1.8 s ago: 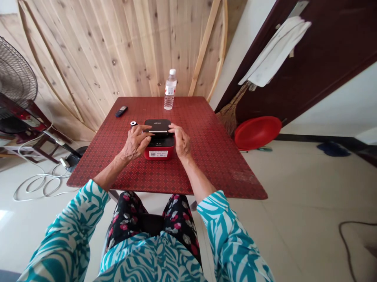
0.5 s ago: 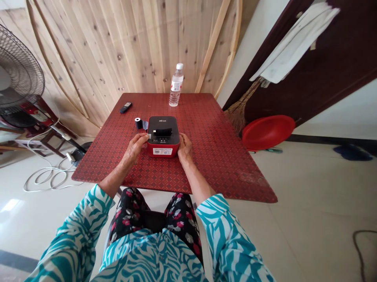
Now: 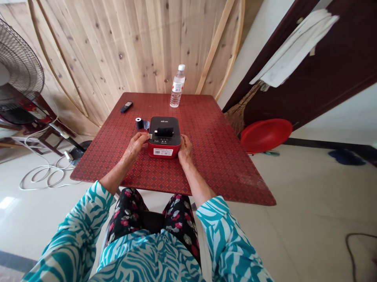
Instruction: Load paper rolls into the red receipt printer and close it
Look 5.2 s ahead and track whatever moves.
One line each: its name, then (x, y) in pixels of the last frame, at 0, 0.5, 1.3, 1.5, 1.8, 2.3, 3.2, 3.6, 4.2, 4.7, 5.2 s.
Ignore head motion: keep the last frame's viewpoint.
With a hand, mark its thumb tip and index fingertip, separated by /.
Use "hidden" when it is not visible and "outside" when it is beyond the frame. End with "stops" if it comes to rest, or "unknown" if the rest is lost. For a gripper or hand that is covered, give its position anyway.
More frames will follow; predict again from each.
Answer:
black paper roll with white core: hidden hidden hidden hidden hidden (166, 116) (129, 125) stops
black paper roll with white core: (139, 123) (139, 123) (139, 123) (139, 123) (139, 123) (139, 123) (139, 123) (139, 121) (129, 105) (164, 126) hidden
left hand: (150, 136)/(149, 137) (149, 136)/(147, 136) (159, 126)/(160, 125) (165, 133)/(168, 132) (163, 132)/(167, 130) (162, 123)/(164, 116) (127, 126)/(128, 118) (139, 125)/(138, 122) (130, 107)/(130, 95) (164, 131)/(166, 127) (163, 134)/(166, 133)

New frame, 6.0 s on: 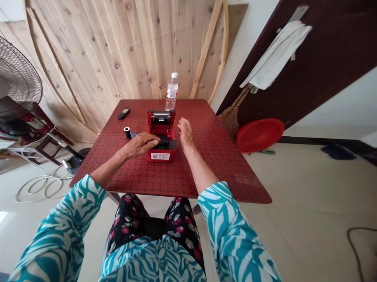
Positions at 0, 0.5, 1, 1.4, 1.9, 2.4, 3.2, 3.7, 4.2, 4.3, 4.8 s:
left hand: (158, 142)/(161, 143) (159, 148)/(159, 143) (144, 142)/(152, 138) (142, 143)/(147, 138) (146, 139)/(146, 139) unknown
right hand: (182, 121)/(177, 119) (182, 124)/(173, 125) (181, 140)/(172, 136) (183, 139)/(177, 134) (177, 140)/(172, 140) stops

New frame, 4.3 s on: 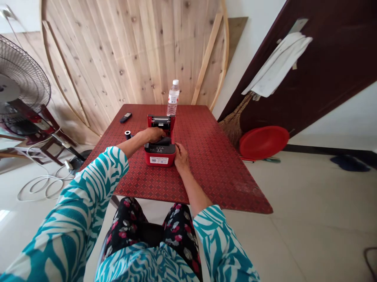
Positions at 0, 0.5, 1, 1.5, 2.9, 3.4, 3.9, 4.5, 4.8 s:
black paper roll with white core: (128, 135) (128, 135) (128, 135) (128, 135) (117, 127) (159, 139) (159, 141) hidden hidden
black paper roll with white core: (161, 139) (160, 137) (157, 131) (133, 124) (134, 129) stops
left hand: (158, 140)/(163, 143) (158, 139)/(162, 135) (154, 134)/(157, 128) (136, 129)/(134, 125) (120, 129)/(123, 125) (159, 142)/(164, 138) (157, 142)/(163, 143) (158, 144)/(159, 147) (158, 146)/(158, 144)
right hand: (175, 146)/(171, 144) (174, 146)/(170, 144) (174, 146)/(170, 144) (174, 148)/(172, 145) (174, 147)/(170, 145) (174, 146)/(169, 144) (174, 146)/(169, 143) (178, 116)/(176, 114) (177, 121)/(171, 122)

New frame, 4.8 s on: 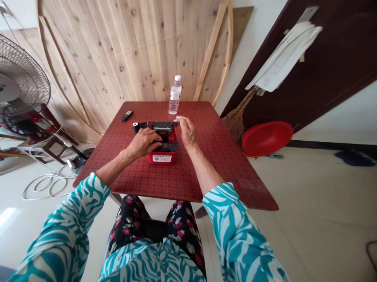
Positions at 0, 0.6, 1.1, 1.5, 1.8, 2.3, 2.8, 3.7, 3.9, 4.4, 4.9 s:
black paper roll with white core: hidden hidden hidden hidden hidden hidden (162, 141) (163, 136) (162, 136) (166, 134) (116, 117)
left hand: (161, 144)/(161, 142) (150, 142)/(155, 141) (144, 141)/(148, 141) (148, 142)/(150, 139) (147, 143)/(150, 139) (148, 143)/(148, 141) (148, 143)/(150, 140) (161, 136)/(166, 140) (160, 138)/(165, 141) (161, 136)/(167, 132) (120, 120)/(117, 114)
right hand: (180, 118)/(174, 120) (182, 141)/(172, 139) (180, 140)/(174, 139) stops

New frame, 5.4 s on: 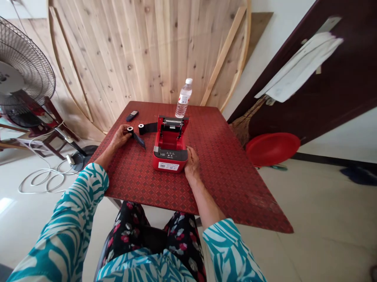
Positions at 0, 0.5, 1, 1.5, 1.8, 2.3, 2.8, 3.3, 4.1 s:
black paper roll with white core: (141, 129) (143, 127) (141, 123) (118, 115) (173, 142) (171, 143) hidden hidden hidden
left hand: (131, 135)/(130, 128) (141, 125)/(137, 123) (141, 125)/(139, 121) (118, 116)/(119, 99) (169, 144)/(170, 139) (165, 143)/(173, 143) (173, 143)/(173, 145) (170, 148)/(173, 147) (169, 156)/(170, 153)
right hand: (187, 150)/(182, 147) (188, 148)/(181, 146) (187, 148)/(181, 145) (187, 147)/(180, 145) (187, 147)/(180, 145) (186, 147)/(180, 145) (186, 147)/(180, 145) (186, 148)/(180, 146) (195, 137)/(183, 134)

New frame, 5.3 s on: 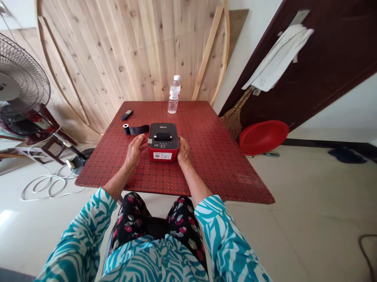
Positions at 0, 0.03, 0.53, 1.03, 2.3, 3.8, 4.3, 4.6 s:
black paper roll with white core: hidden hidden hidden (163, 136) hidden (138, 135) stops
left hand: (142, 137)/(146, 135) (143, 137)/(147, 135) (149, 140)/(152, 136) (149, 141)/(150, 135) unknown

